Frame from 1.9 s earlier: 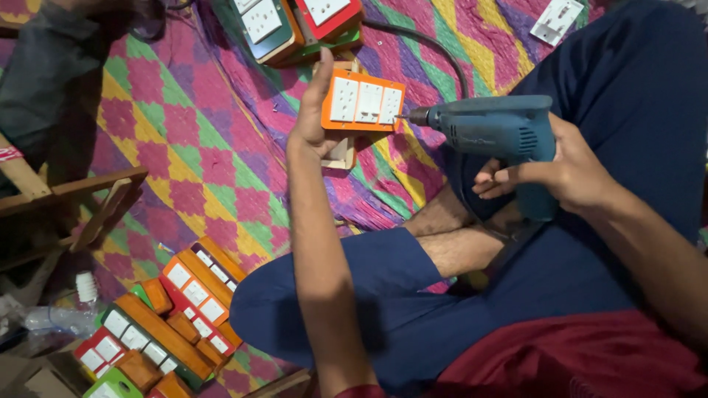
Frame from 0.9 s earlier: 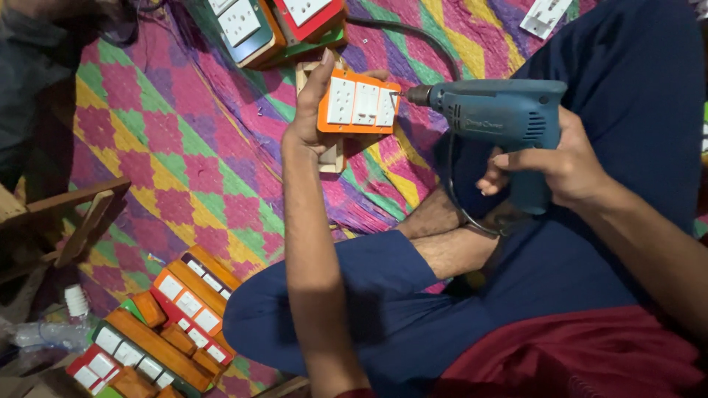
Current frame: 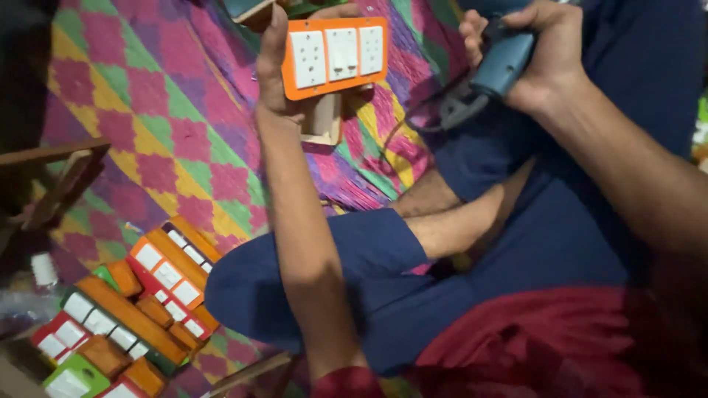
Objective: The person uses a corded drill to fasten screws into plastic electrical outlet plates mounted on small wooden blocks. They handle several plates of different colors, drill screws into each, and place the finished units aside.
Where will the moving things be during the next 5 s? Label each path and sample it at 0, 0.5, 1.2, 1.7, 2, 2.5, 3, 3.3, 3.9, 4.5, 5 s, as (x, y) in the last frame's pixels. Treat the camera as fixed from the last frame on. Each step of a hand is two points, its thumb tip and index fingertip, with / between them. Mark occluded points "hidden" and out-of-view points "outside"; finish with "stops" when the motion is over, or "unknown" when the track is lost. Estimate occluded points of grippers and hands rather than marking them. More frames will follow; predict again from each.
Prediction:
teal corded drill: (506, 50) (467, 13) outside outside stops
orange outlet plate: (336, 55) (345, 31) (414, 36) (418, 25) (422, 14) (428, 17) (444, 1) (443, 8) outside outside (318, 70)
open wooden box for the orange plate: (321, 105) (321, 105) (321, 105) (321, 105) (321, 105) (321, 105) (321, 105) (321, 105) (321, 105) (321, 105) (323, 80)
left hand: (273, 21)/(352, 19) (294, 16)/outside (389, 20)/outside (381, 8)/outside outside outside (462, 20)/outside (489, 24)/outside outside/(433, 9) (449, 50)/outside (344, 81)/(293, 44)
right hand: (518, 14)/(476, 14) (469, 33)/(475, 52) (441, 20)/(451, 15) (439, 14)/(451, 17) (445, 4)/(464, 4) (439, 13)/(456, 18) (456, 34)/(454, 46) (480, 25)/(461, 43) outside (449, 29)/(437, 11) (440, 38)/(429, 34)

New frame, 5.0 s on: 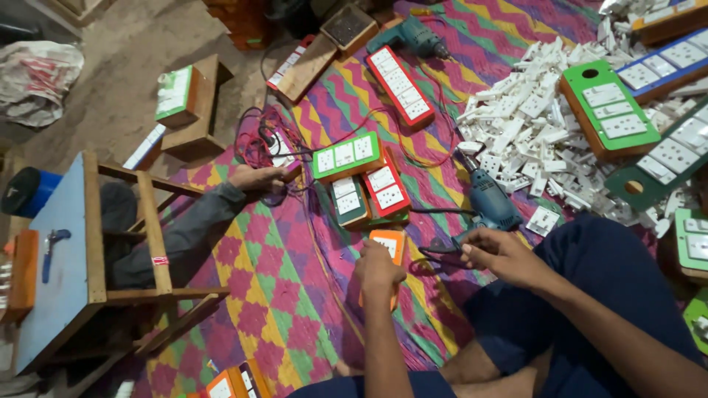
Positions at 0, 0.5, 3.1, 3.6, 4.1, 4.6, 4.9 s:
orange outlet plate: (384, 263) (382, 272) outside outside stops
open wooden box for the orange plate: (387, 270) (387, 272) outside stops
open wooden box for the green plate: (350, 169) (350, 169) (350, 169) (350, 169) (350, 169) (350, 169) (364, 158)
left hand: (402, 272)/(369, 246) (412, 238)/(379, 232) (217, 358)/(193, 362) (231, 362)/(183, 354) (242, 339)/(198, 339) (320, 192)/(296, 167) (352, 159)/(344, 119)

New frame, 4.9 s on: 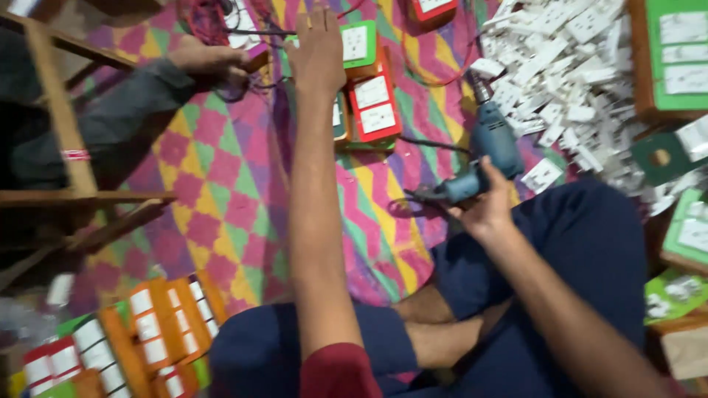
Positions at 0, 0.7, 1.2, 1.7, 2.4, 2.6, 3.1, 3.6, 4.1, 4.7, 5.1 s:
teal corded drill: (496, 142) (483, 140) (580, 145) (520, 143) (537, 155) (533, 173) (520, 203) (526, 202) (507, 207) (477, 214) (473, 221)
green outlet plate: (337, 48) (367, 195) (393, 199) (383, 185) (397, 177) (396, 181) (390, 188) (383, 195) (385, 187) (392, 182) (379, 192)
open wooden box for the green plate: (348, 66) (383, 192) (396, 208) (381, 190) (379, 195) stops
left hand: (333, 63)/(329, 1) (382, 206)/(346, 176) (403, 212)/(378, 181) (389, 197)/(368, 178) (407, 181)/(391, 155) (407, 183)/(399, 166) (396, 179)/(392, 161) (378, 178)/(373, 173) (367, 167)/(361, 174) (357, 155)/(369, 179) (348, 152)/(371, 171)
right hand: (487, 152)/(464, 164) (479, 165)/(471, 169) (566, 200)/(534, 172) (533, 189)/(493, 170) (558, 212)/(514, 195) (560, 231)/(513, 211) (547, 255)/(501, 247) (554, 257)/(498, 227) (540, 260)/(487, 239) (496, 268)/(465, 227) (497, 277)/(464, 236)

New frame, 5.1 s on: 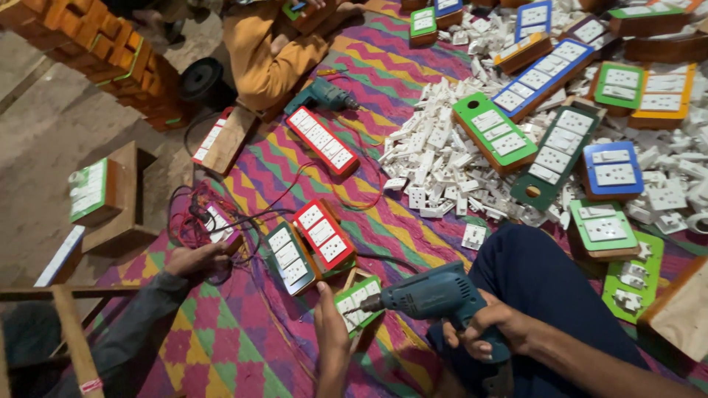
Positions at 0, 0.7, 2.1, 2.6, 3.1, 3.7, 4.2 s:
teal corded drill: (435, 295) (464, 286) (459, 307) (459, 310) (444, 320) (446, 318) (454, 309)
green outlet plate: (356, 306) (371, 318) stops
left hand: (319, 284)/(347, 292) (340, 283)/(354, 289) (342, 285)/(360, 305) (344, 286)/(359, 299) (342, 292)/(355, 299) (344, 288)/(358, 302) (345, 285)/(359, 318)
right hand: (474, 333)/(436, 311) (502, 332)/(463, 308) (494, 354)/(455, 323) (484, 355)/(454, 331) (472, 363)/(449, 338) (464, 356)/(444, 334) (475, 338)/(455, 329)

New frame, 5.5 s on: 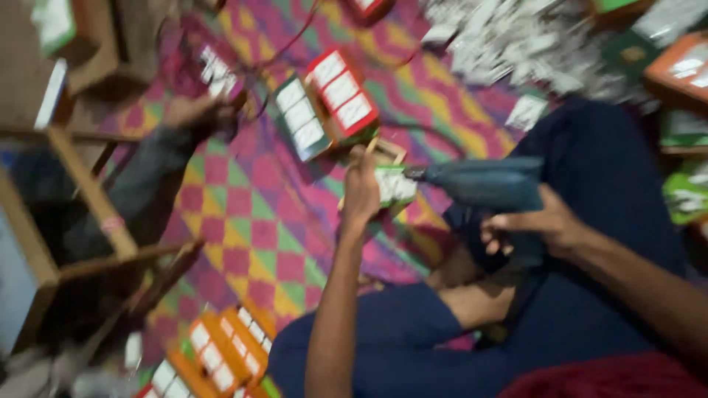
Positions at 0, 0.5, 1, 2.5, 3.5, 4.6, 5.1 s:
teal corded drill: (492, 188) (489, 193) (480, 205) (471, 227) (501, 205) (499, 202) (503, 209)
green outlet plate: (389, 186) (389, 180) (394, 179) (397, 178) (395, 198) stops
left hand: (364, 152)/(371, 154) (370, 163)/(372, 159) (375, 182)/(372, 156) (379, 179)/(377, 161) (386, 162)/(387, 174) (393, 156)/(395, 171) (393, 162)/(401, 176)
right hand: (498, 223)/(482, 209) (502, 233)/(476, 206) (497, 245)/(471, 219) (479, 267)/(463, 211) (517, 245)/(486, 211) (508, 235)/(490, 219) (519, 253)/(492, 219)

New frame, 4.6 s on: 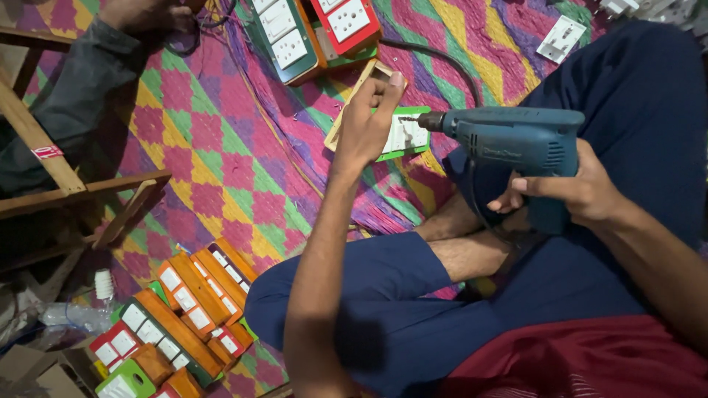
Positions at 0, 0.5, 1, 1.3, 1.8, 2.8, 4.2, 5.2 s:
teal corded drill: (518, 144) (522, 152) (508, 165) (495, 173) (493, 173) (482, 171) (492, 168) (516, 142)
left hand: (398, 78)/(396, 98) (396, 87)/(401, 106) (386, 79)/(394, 123) (379, 78)/(388, 118) (378, 80)/(386, 119) (374, 78)/(392, 114) (380, 82)/(395, 102) (387, 85)/(401, 111)
right hand: (522, 183)/(503, 163) (531, 203)/(506, 163) (527, 212)/(497, 175) (509, 216)/(491, 180) (508, 219)/(489, 184) (490, 214)/(469, 158) (507, 210)/(487, 171) (526, 190)/(505, 159)

